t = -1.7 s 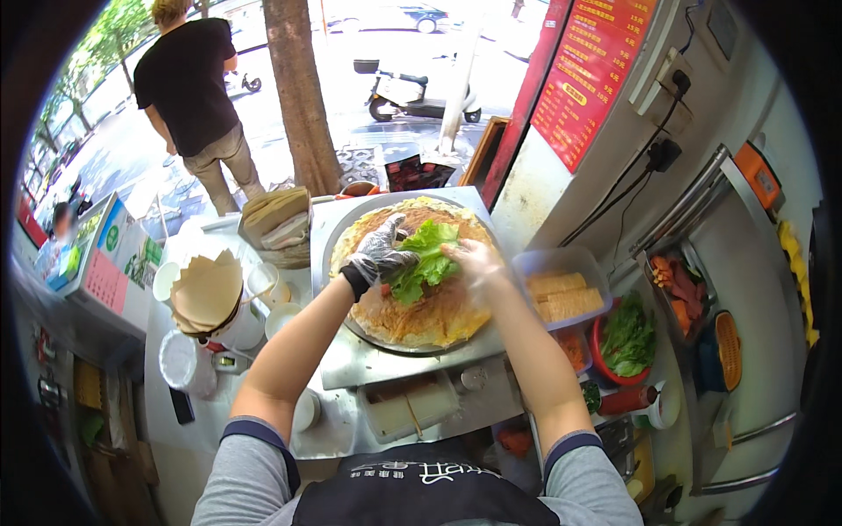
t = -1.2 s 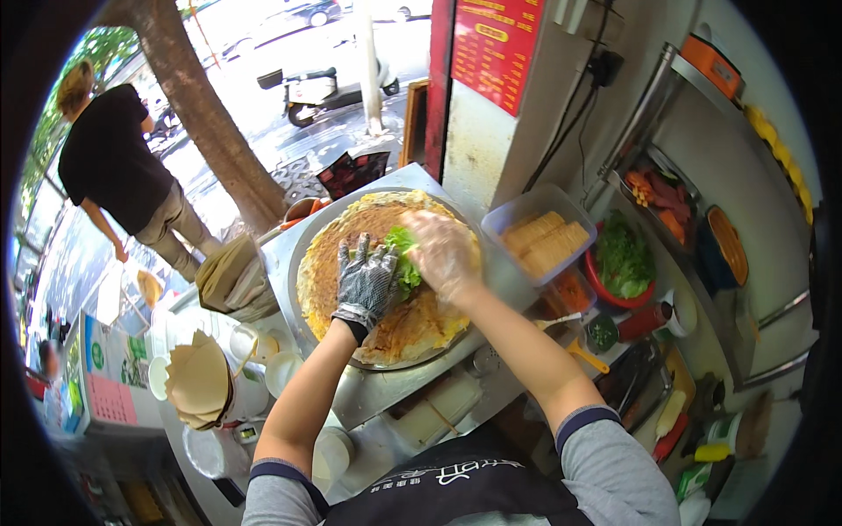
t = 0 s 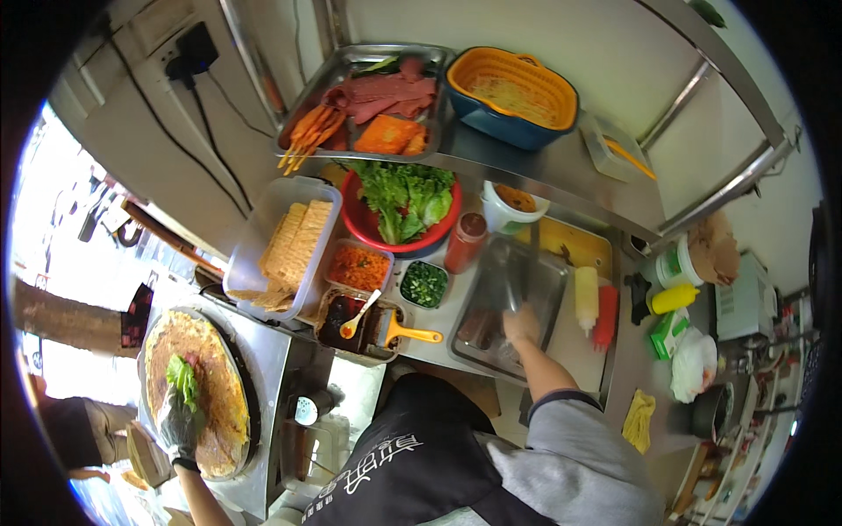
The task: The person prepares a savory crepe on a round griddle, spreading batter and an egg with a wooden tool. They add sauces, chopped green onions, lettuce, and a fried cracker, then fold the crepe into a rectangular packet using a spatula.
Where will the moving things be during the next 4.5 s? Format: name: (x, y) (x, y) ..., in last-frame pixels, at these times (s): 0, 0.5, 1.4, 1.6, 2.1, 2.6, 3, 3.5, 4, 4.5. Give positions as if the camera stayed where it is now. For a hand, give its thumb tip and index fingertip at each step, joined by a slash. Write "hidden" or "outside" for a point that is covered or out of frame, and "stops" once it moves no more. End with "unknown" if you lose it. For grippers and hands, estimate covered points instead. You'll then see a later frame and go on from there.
green lettuce leaves: (182, 381) (191, 379) (194, 382) (194, 382) (184, 395) (176, 406) stops
filled egg crepe: (196, 392) (196, 392) (196, 392) (196, 392) (186, 383) (182, 382) (190, 378) (190, 375) (193, 371) (176, 399)
metal tongs: (521, 276) (323, 370) (240, 370) (234, 384) (168, 339) (178, 340) (216, 363) (246, 367) (243, 360) (223, 372)
left hand: (186, 404)/(173, 385) (194, 401)/(185, 397) (189, 396)/(186, 395) (194, 397)/(181, 390) (170, 393)/(175, 385) (210, 392)/(186, 376) (208, 383)/(183, 372) (197, 372)/(183, 362) (198, 367)/(190, 355) (191, 378)/(156, 366)
right hand: (509, 312)/(521, 311) (369, 374)/(347, 345) (262, 323)/(236, 335) (247, 340)/(224, 349) (175, 307)/(173, 306) (190, 318)/(192, 309) (230, 367)/(242, 368) (256, 376)/(267, 381) (253, 376)/(264, 377) (256, 373)/(231, 362)

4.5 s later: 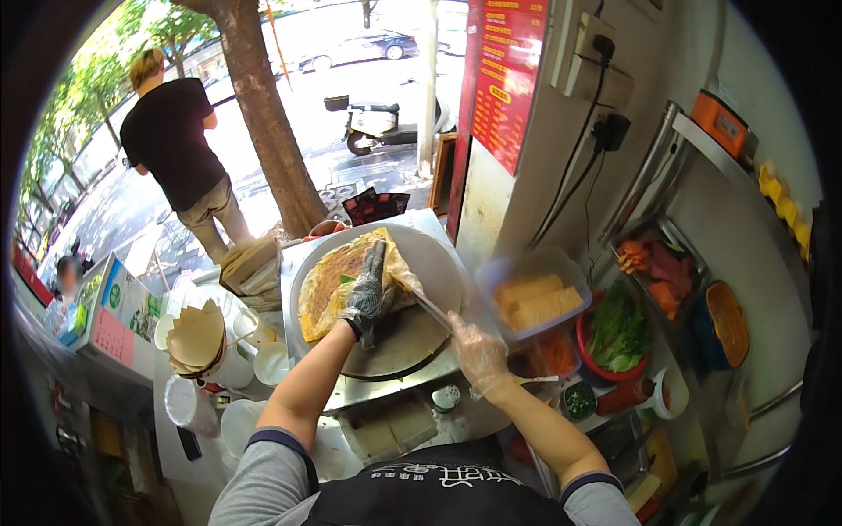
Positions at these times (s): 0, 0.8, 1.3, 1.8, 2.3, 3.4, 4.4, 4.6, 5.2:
green lettuce leaves: (346, 279) (343, 290) (366, 312) hidden hidden hidden hidden hidden hidden
filled egg crepe: (355, 279) (346, 287) (377, 317) (376, 306) (383, 298) (380, 309) (384, 336) (383, 332) (386, 313)
metal tongs: (437, 313) (440, 342) (480, 333) (446, 357) (452, 354) (483, 332) (417, 350) (433, 333) (454, 314)
left hand: (396, 286)/(381, 247) (391, 309)/(396, 285) (387, 319)/(417, 278) (381, 319)/(413, 278) (389, 311)/(411, 282) (378, 331)/(387, 324) (378, 388)/(395, 358) (375, 379)/(395, 344) (378, 319)/(384, 293)
right hand: (458, 340)/(453, 315) (457, 366)/(451, 367) (523, 354)/(511, 333) (479, 368)/(470, 348) (480, 369)/(475, 376) (519, 337)/(515, 331) (457, 370)/(449, 350) (476, 355)/(469, 341) (492, 335)/(487, 328)

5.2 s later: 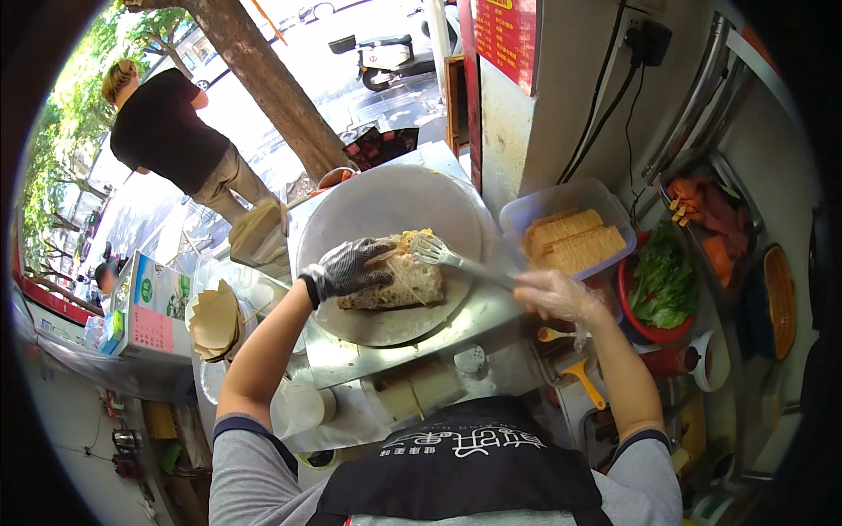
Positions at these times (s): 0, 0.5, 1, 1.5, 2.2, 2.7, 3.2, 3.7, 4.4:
filled egg crepe: (393, 275) (394, 274) (390, 261) (398, 258) (391, 264) stops
metal tongs: (474, 268) (486, 271) (539, 335) (458, 289) (458, 322) (460, 334) (624, 363) (632, 400) (612, 403)
left hand: (387, 280)/(392, 249) (406, 309)/(406, 265) (396, 263)/(408, 244) (402, 243)/(397, 219) (350, 252)/(338, 220) (328, 348)/(321, 324) (343, 330)/(341, 305) (353, 324)/(351, 299) (341, 328)/(338, 303)
right hand: (517, 295)/(514, 282) (525, 313)/(527, 285) (546, 362)/(548, 340) (477, 322)/(467, 323) (474, 365)/(488, 329) (482, 376)/(488, 346) (609, 398)/(619, 388) (611, 427)/(631, 419) (592, 438)/(617, 432)

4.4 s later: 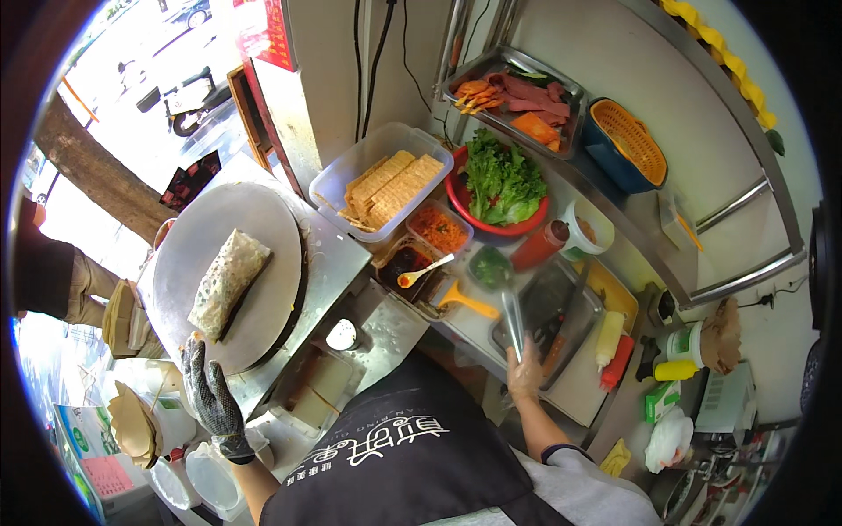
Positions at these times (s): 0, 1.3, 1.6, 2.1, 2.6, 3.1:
filled egg crepe: (229, 284) (230, 280) (233, 277) (250, 300) (267, 317) (234, 299)
metal tongs: (509, 309) (369, 267) (345, 307) (360, 288) (366, 268) (367, 275)
left hand: (212, 363)/(198, 342) (249, 303)/(217, 266) (249, 288)/(222, 252) (274, 319)/(234, 280) (279, 339)/(251, 298) (239, 300)/(214, 275)
right hand: (511, 349)/(531, 331) (399, 309)/(393, 289) (396, 337)/(390, 299) (404, 330)/(405, 292) (397, 315)/(401, 284) (396, 319)/(399, 291)

